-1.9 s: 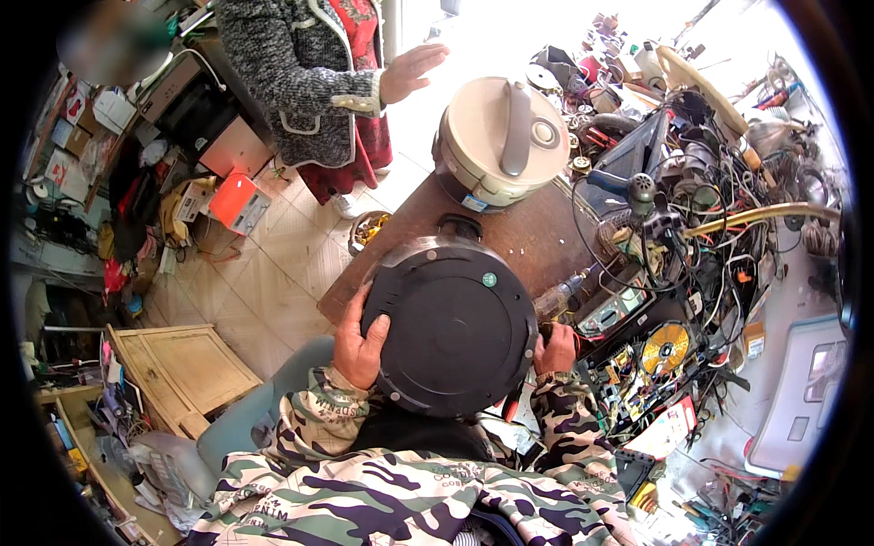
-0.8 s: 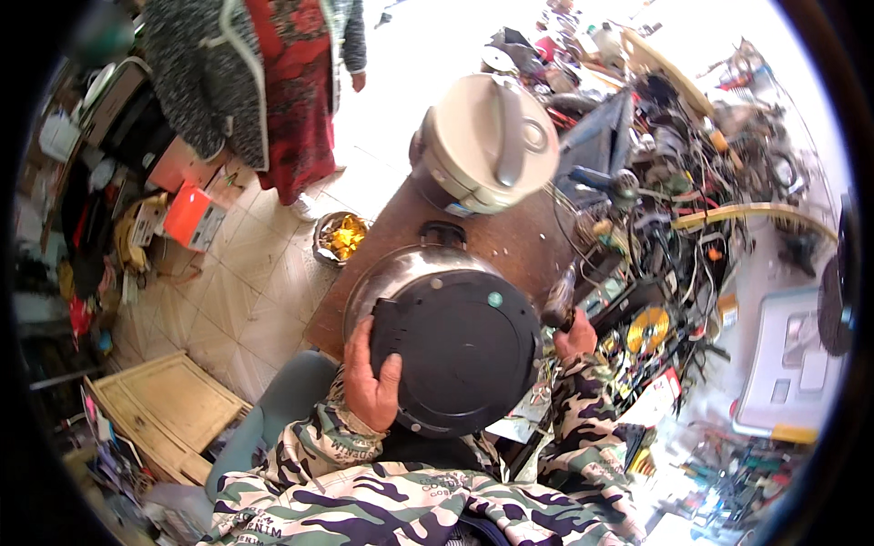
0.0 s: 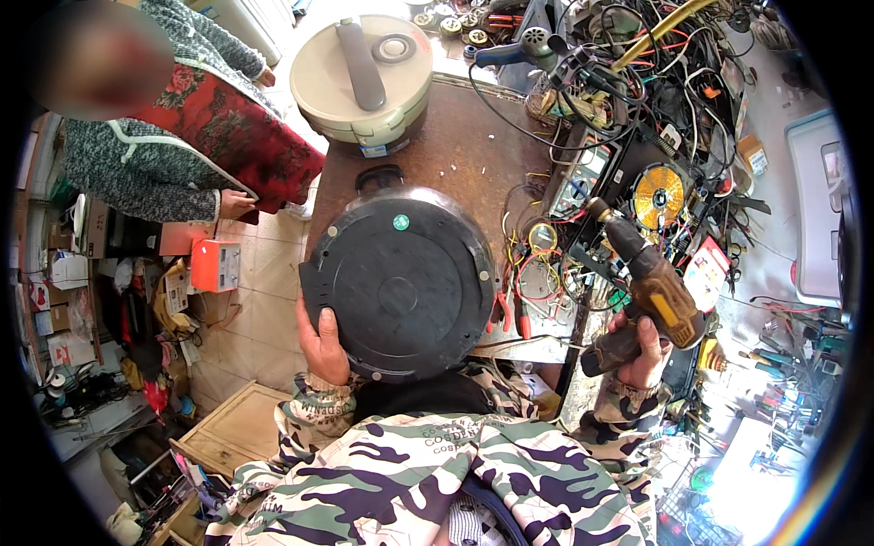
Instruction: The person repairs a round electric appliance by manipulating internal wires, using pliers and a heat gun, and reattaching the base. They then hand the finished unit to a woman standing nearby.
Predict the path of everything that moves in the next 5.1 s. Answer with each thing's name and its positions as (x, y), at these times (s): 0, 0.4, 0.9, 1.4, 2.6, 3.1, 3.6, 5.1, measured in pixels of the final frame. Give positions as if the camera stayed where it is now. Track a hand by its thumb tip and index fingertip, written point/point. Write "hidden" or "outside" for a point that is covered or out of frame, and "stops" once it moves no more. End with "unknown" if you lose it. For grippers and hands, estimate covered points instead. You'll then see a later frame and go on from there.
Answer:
yellow and black cordless drill: (655, 291) (610, 294) (580, 264) (542, 258) (520, 222) (523, 285) (511, 400) (371, 446)
left hand: (326, 309)/(313, 281) (333, 309)/(316, 281) (348, 260)/(325, 220) (357, 230)/(351, 210) (357, 228)/(350, 206) (357, 226)/(352, 206) (360, 221)/(354, 205) (374, 216)/(366, 200)
right hand: (645, 327)/(644, 297) (598, 336)/(613, 296) (582, 315)/(594, 261) (570, 306)/(562, 251) (555, 288)/(532, 229) (566, 297)/(562, 254) (549, 444)/(547, 387) (438, 457)/(450, 420)

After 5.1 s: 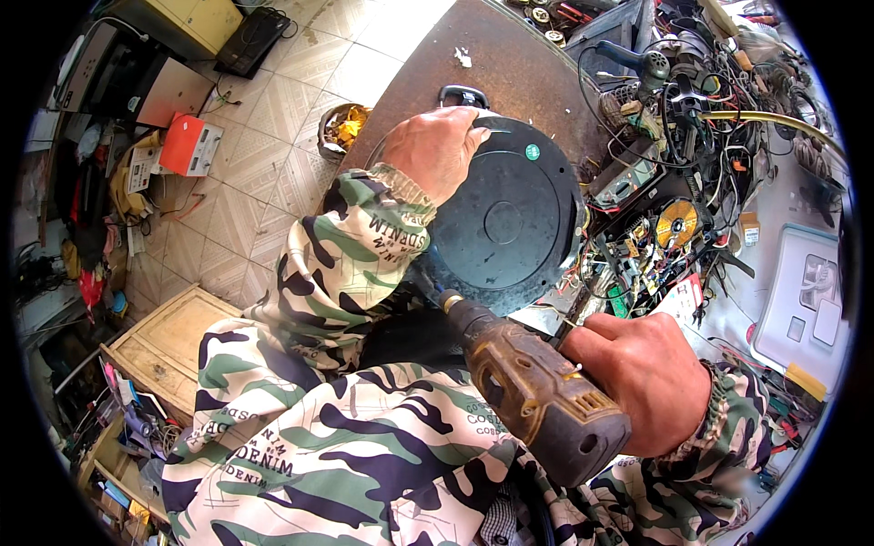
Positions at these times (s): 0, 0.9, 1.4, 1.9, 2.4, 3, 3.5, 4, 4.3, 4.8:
steel electric pot with black base: (498, 214) (492, 214) (475, 211) (476, 211) (478, 215) (480, 215) (478, 214) (496, 220) stops
yellow and black cordless drill: (539, 396) (605, 389) (631, 192) (587, 173) (597, 134) (596, 155) (615, 218) (721, 324) (670, 364) (667, 360)
left hand: (485, 133)/(474, 114) (465, 128)/(456, 102) (464, 187)/(435, 128) (464, 186)/(440, 134) (458, 186)/(439, 137) (461, 186)/(441, 137) (460, 183)/(438, 135) (452, 185)/(434, 135) (446, 180)/(426, 133) (452, 178)/(433, 132)
right hand: (569, 407)/(588, 365) (653, 361)/(644, 309) (622, 262)/(620, 201) (625, 257)/(593, 148) (623, 233)/(595, 150) (630, 218)/(613, 166) (651, 170)/(630, 138) (717, 362)/(724, 315) (662, 406)/(661, 371) (648, 395)/(649, 355)

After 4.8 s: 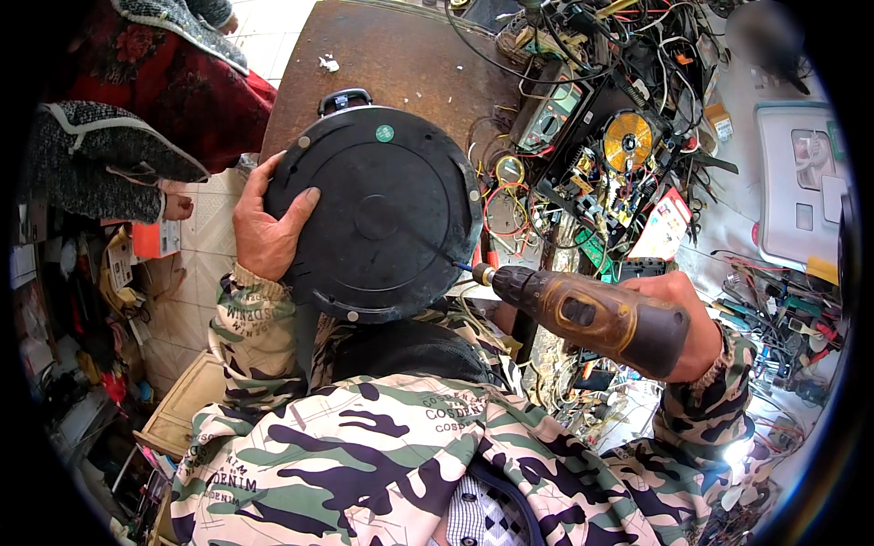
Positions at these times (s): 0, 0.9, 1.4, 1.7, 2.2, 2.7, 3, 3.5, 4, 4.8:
steel electric pot with black base: (374, 213) (370, 214) (368, 215) (371, 213) (358, 215) (346, 218) (357, 212) (364, 202) (374, 153) (375, 126)
yellow and black cordless drill: (594, 317) (559, 329) (557, 336) (685, 292) (564, 280) (536, 261) stops
left hand: (312, 194)/(285, 159) (312, 196)/(283, 161) (311, 198)/(281, 163) (307, 198)/(281, 163) (276, 199)/(256, 167) (335, 314)/(331, 304) (370, 311)/(365, 290) (375, 308)/(377, 307) (394, 306)/(410, 318) (264, 135)/(253, 120)
right hand: (608, 355)/(596, 305) (593, 348)/(612, 310) (606, 301)/(608, 284) (674, 317)/(677, 285) (554, 302)/(570, 279) (543, 277)/(547, 250) (467, 295)/(462, 279) (425, 325)/(410, 306) (414, 334)/(411, 300) (417, 299)/(410, 286)

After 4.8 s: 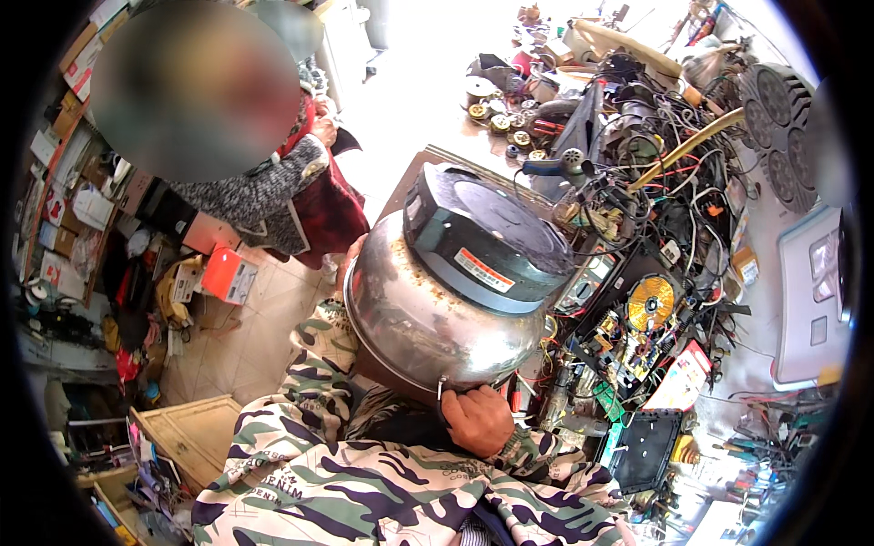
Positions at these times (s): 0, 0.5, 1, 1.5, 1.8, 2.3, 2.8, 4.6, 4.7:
steel electric pot with black base: (453, 277) (443, 276) (430, 295) (438, 276) stops
left hand: (367, 251)/(361, 235) (376, 249)/(377, 244) (334, 297)/(330, 304) (352, 252)/(339, 261) (346, 309)/(332, 290) (361, 311)/(345, 279) (363, 310)/(351, 282) (349, 294)/(339, 288) (349, 294)/(339, 288)
right hand: (450, 408)/(447, 397) (449, 397)/(445, 383) (527, 244)/(529, 236) (528, 239)/(555, 219) (517, 340)/(537, 320) (509, 352)/(524, 331) (505, 349)/(521, 328) (493, 345)/(508, 325) (493, 345)/(508, 325)

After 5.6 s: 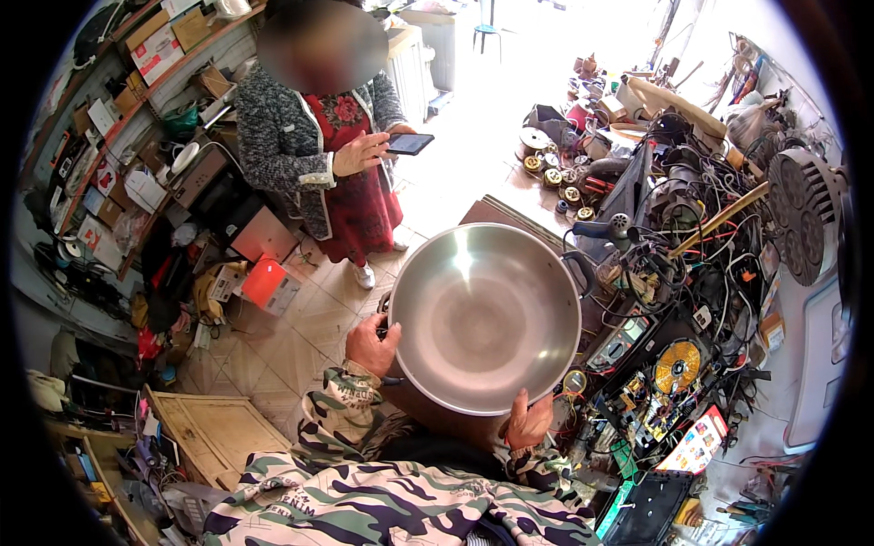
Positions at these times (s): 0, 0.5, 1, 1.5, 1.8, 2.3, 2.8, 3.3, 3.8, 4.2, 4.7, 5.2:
steel electric pot with black base: (485, 318) (484, 318) (486, 319) (485, 317) (483, 317) (476, 317) (462, 312) (454, 307) (463, 316) (481, 320) stops
red-handled pliers: (522, 432) (522, 432) (522, 432) (522, 432) (522, 432) (522, 432) (522, 432) (529, 423) (511, 412) (532, 413) (536, 411) (536, 419)
left hand: (398, 326)/(388, 317) (396, 326)/(387, 320) (399, 327)/(389, 318) (401, 327)/(392, 319) (400, 327)/(389, 319) (383, 323)/(375, 326) (370, 314)/(371, 316) (363, 309)/(364, 314) (373, 319)/(370, 325) (390, 327)/(383, 325) (396, 328)/(386, 324) (406, 338)/(395, 319)
right hand: (526, 392)/(539, 374) (522, 393)/(541, 375) (522, 393)/(541, 374) (521, 393)/(540, 375) (520, 391)/(538, 375) (500, 395)/(523, 388) (497, 452)/(502, 452) (498, 437)/(522, 435) (484, 422)/(506, 422) (510, 423)/(536, 423) (514, 425)/(539, 424) (520, 425)/(542, 427)

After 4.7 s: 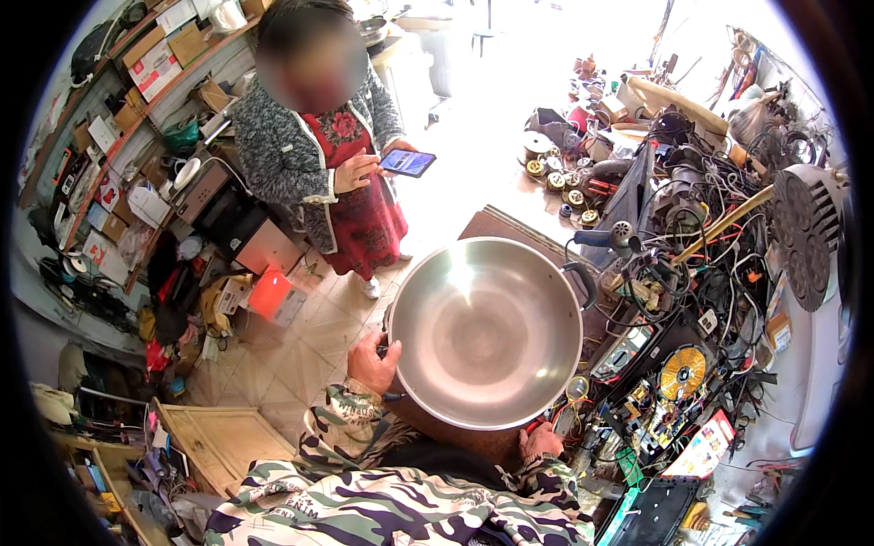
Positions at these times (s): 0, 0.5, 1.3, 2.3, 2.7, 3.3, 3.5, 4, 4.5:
left hand: (397, 343)/(388, 339) (407, 353)/(397, 334) (414, 362)/(401, 332) (406, 351)/(396, 329) (407, 348)/(396, 328) (404, 346)/(393, 327) (404, 346)/(394, 327) (399, 346)/(390, 332) (395, 342)/(391, 330)
right hand: (519, 434)/(545, 432) (526, 434)/(548, 434) (501, 459)/(526, 457) (504, 451)/(531, 440) (503, 452)/(529, 438) (501, 452)/(527, 439) (502, 450)/(528, 437) (501, 449)/(524, 440) (497, 448)/(519, 444)

